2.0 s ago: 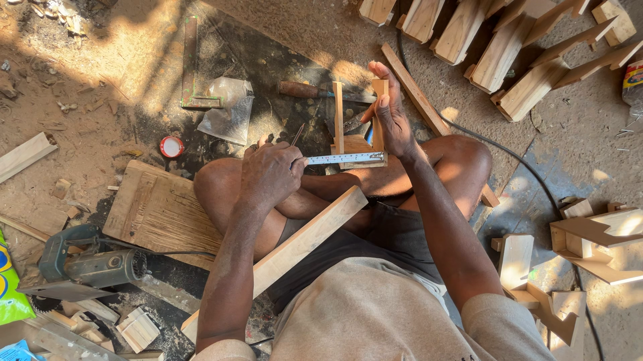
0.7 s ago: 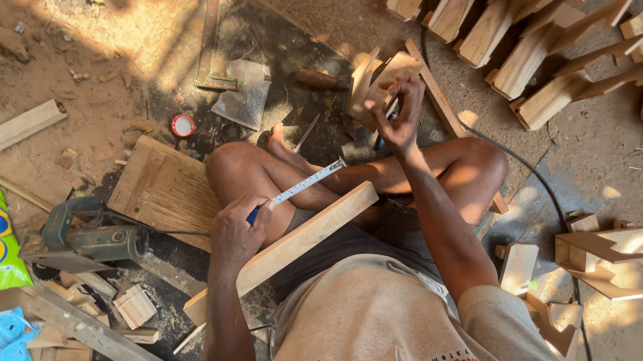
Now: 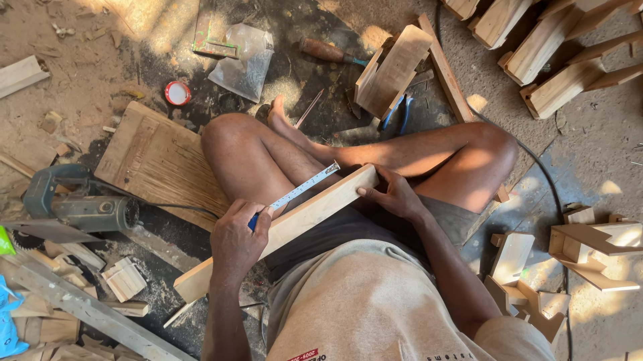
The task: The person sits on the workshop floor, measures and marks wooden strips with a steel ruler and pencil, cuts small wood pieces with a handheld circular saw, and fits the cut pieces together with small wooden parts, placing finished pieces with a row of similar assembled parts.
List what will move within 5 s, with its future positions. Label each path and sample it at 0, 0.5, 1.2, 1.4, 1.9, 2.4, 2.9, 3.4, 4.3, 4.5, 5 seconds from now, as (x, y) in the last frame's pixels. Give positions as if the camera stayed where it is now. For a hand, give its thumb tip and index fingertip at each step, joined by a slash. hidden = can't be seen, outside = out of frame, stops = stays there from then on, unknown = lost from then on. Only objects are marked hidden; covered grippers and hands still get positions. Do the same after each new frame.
blue tape measure: (254, 221) (266, 226) (272, 239) (275, 240) (281, 239) (285, 237) (290, 239) (294, 236) stops
long pale wooden strip: (278, 233) (269, 237) (260, 243) (261, 244) (261, 245) (256, 243) (259, 242) (259, 246) stops
pen with red end: (309, 108) (309, 108) (309, 108) (309, 108) (309, 108) (307, 111) (306, 88) (379, 131) (367, 208) stops
left hand: (269, 211)/(264, 212) (281, 216)/(276, 216) (281, 230)/(273, 229) (284, 229)/(275, 229) (287, 229)/(280, 232) (290, 226)/(279, 225) (292, 229)/(283, 228) (295, 229)/(286, 228) (294, 228)/(286, 221) stops
right hand: (360, 189)/(366, 163) (336, 192)/(340, 172) (333, 198)/(337, 180) (338, 193)/(335, 178) (359, 154)/(357, 142) (311, 114)/(304, 102) (314, 90)/(313, 87) (367, 145)/(365, 146) (341, 213)/(337, 202) stops

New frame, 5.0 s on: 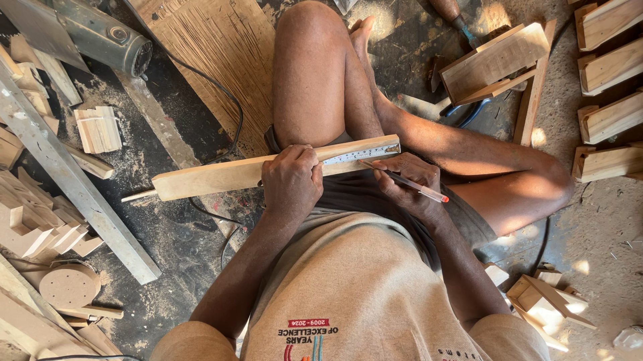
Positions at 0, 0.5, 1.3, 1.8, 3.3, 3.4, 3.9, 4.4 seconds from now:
blue tape measure: (309, 170) (310, 170) (310, 170) (308, 171) (229, 61) stops
pen with red end: (406, 182) (405, 182) (406, 181) (416, 184) (416, 163) (417, 161) (408, 162) (398, 165)
metal try square with green flecks: hidden hidden hidden hidden outside outside outside (320, 130)
left hand: (318, 166)/(311, 153) (318, 166)/(311, 153) (317, 164)/(312, 155) (318, 166)/(312, 161) outside outside outside (310, 196)/(286, 196)
right hand: (377, 174)/(378, 162) (376, 175)/(378, 163) (376, 174)/(377, 162) (389, 171)/(386, 163) (385, 157)/(401, 143) (383, 159)/(401, 143) (369, 166)/(397, 141) (363, 168)/(384, 138)

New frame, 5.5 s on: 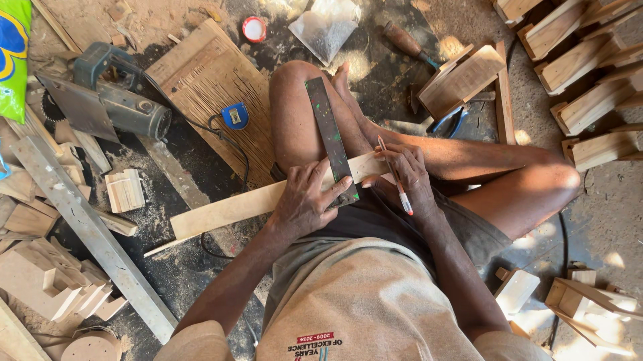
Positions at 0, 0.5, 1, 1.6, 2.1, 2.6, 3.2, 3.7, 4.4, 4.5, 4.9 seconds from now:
long pale wooden strip: (280, 196) (281, 196) (280, 196) (280, 198) (280, 199) (279, 199) (279, 200) (279, 201) (255, 197) stops
pen with red end: (396, 176) (396, 177) (396, 179) (396, 179) (395, 178) (396, 179) (394, 178) (396, 179) (381, 197) (374, 189) (367, 183)
metal try square with green flecks: (334, 148) (334, 146) (334, 146) (335, 145) (334, 145) (334, 145) (333, 144) (335, 145) (310, 128) stops
left hand: (336, 211)/(348, 180) (341, 213)/(352, 180) (343, 214)/(353, 181) (344, 216)/(354, 182) (345, 217)/(354, 182) (345, 217)/(355, 182) (345, 217)/(353, 181) (344, 216)/(354, 183) (327, 204)/(331, 172) stops
right hand: (365, 186)/(378, 154) (365, 188)/(378, 157) (366, 188)/(377, 158) (366, 187)/(379, 159) (366, 188)/(378, 158) (367, 189)/(377, 160) (365, 188)/(377, 159) (365, 190)/(379, 160) (362, 179)/(364, 168) (356, 182)/(357, 166) (350, 176)/(349, 163)

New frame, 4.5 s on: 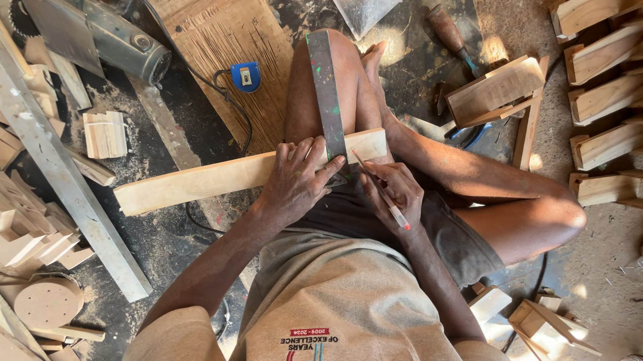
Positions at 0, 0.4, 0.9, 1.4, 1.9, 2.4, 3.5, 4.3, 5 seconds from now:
long pale wooden strip: (251, 172) (256, 171) (256, 169) (257, 168) (261, 159) (274, 149) (353, 25) outside (253, 6)
pen with red end: (382, 191) (377, 180) (377, 177) (415, 200) (407, 163) (419, 180) (408, 134) outside outside
metal try square with green flecks: (329, 110) (329, 108) (330, 108) (332, 108) (331, 112) outside outside stops
left hand: (328, 192)/(341, 161) (329, 192)/(341, 161) (329, 190)/(341, 161) (332, 189)/(344, 161) (326, 191)/(336, 165) (404, 17)/(408, 17) (355, 83)/(344, 56) (233, 45)/(186, 49) (209, 101)/(215, 103)
right hand: (365, 178)/(370, 163) (360, 172)/(363, 158) (362, 171)/(363, 152) (397, 169)/(396, 154) (379, 154)/(382, 137) (383, 175)/(389, 162) (403, 124)/(389, 112) outside (317, 19)/outside

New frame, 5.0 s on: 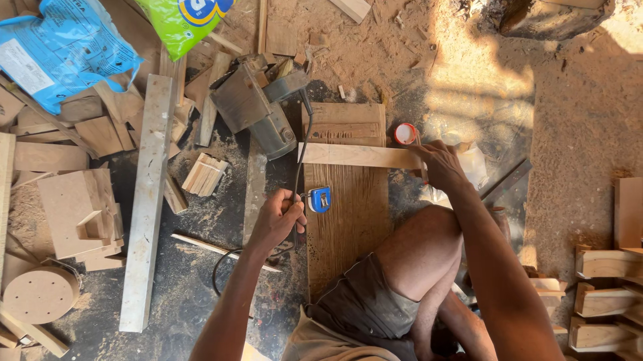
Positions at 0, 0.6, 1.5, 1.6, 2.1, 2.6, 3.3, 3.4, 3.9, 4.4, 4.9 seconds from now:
blue tape measure: (320, 200) (320, 200) (314, 204) (314, 205) (392, 202) (402, 203) stops
long pale wooden strip: (374, 156) (384, 161) (384, 161) (384, 161) (384, 161) (384, 161) (384, 161) (384, 161) (384, 161) (381, 160) (355, 150)
pen with red end: (422, 160) (410, 137) (556, 240) (553, 236) (494, 247) (512, 255) stops
small round red and white container: (405, 133) (403, 134) (532, 253) (533, 252) stops
teal corded circular saw: (259, 104) (259, 104) (259, 104) (259, 104) (259, 104) (257, 99) (255, 185) (270, 211) (346, 234) (325, 239) (330, 228)
left hand: (301, 203)/(301, 203) (316, 225)/(307, 218) (316, 227)/(311, 191) (309, 225)/(312, 189) (380, 214)/(395, 187) (308, 77)/(282, 49) (280, 187)/(252, 166) (295, 221)/(270, 192) (328, 274)/(320, 252) (311, 144)/(303, 131) (285, 138)/(282, 125)
right hand: (405, 175)/(405, 144) (391, 142)/(405, 115) (533, 225)/(561, 227) (532, 219)/(559, 221) (502, 254)/(502, 244) (508, 242)/(528, 223) (430, 244)/(422, 211) (380, 228)/(360, 221) (375, 237)/(368, 240) (338, 245)/(339, 238) (351, 244)/(352, 219)

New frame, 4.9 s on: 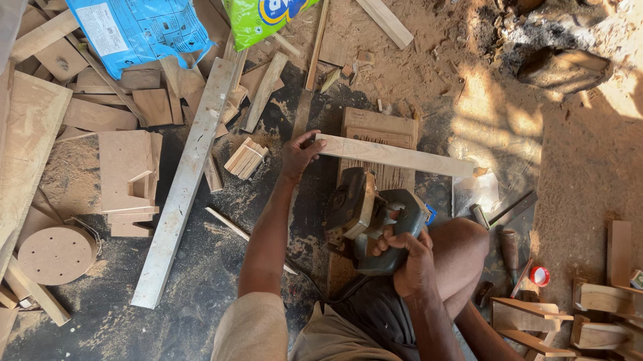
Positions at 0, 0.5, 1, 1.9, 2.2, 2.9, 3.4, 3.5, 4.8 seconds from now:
long pale wooden strip: (395, 156) (388, 156) (389, 155) (377, 156) stops
teal corded circular saw: (375, 221) (382, 187) (378, 188) (370, 181) stops
right hand: (392, 238)/(394, 216) (394, 191)/(399, 183) (386, 183)/(388, 180) (386, 170)/(390, 172) (387, 174)/(389, 174) (388, 175)/(391, 177) stops

